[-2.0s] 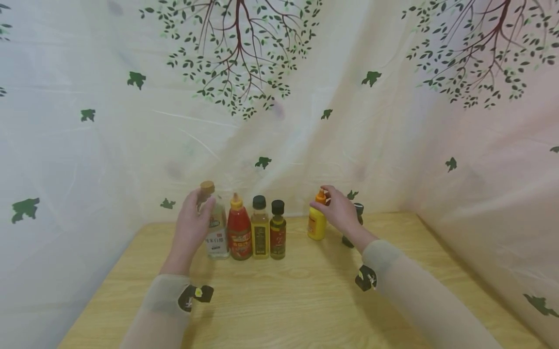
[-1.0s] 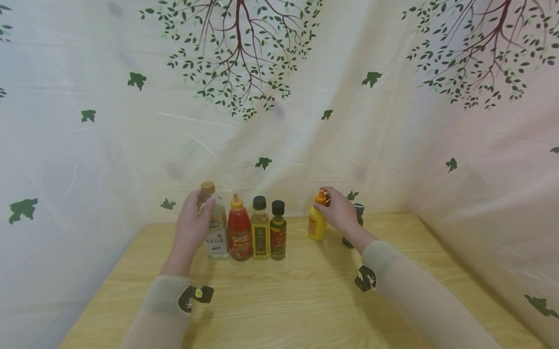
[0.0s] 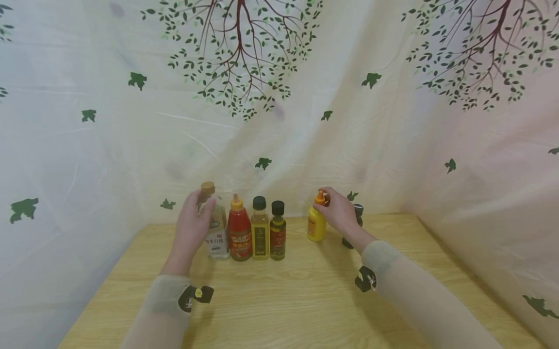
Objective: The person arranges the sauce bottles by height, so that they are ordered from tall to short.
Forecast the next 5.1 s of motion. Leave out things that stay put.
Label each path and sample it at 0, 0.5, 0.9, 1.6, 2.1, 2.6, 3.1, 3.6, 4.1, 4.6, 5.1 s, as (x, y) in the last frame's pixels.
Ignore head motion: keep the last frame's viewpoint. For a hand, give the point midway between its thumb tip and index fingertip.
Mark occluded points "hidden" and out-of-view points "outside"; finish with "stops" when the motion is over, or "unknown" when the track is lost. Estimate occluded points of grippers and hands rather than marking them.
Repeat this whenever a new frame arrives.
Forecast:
yellow squeeze bottle with orange cap: (316, 222) (313, 225) (310, 229) (305, 236) (303, 238) (300, 239) stops
right hand: (318, 198) (314, 201) (310, 204) (304, 212) (302, 214) (299, 215) (298, 214) (297, 214) (296, 213) (299, 212) (313, 210)

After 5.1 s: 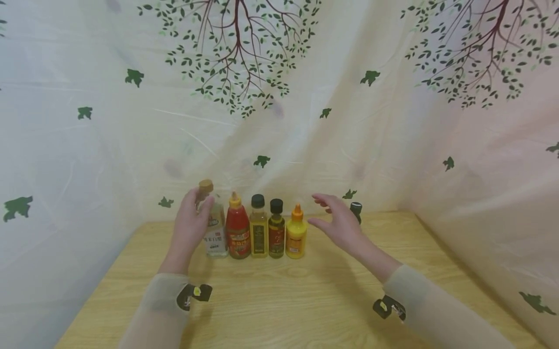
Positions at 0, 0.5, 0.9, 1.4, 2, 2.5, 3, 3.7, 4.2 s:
right hand: (311, 208) (333, 204) (347, 201) (355, 202) (356, 205) stops

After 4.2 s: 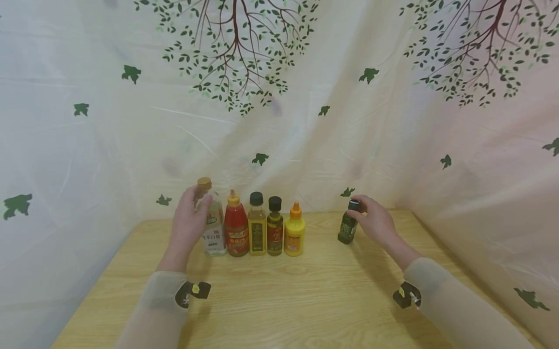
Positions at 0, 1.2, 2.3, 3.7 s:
small dark green bottle: (348, 223) (329, 224) (316, 231) (314, 232)
right hand: (351, 204) (331, 205) (317, 212) (313, 214)

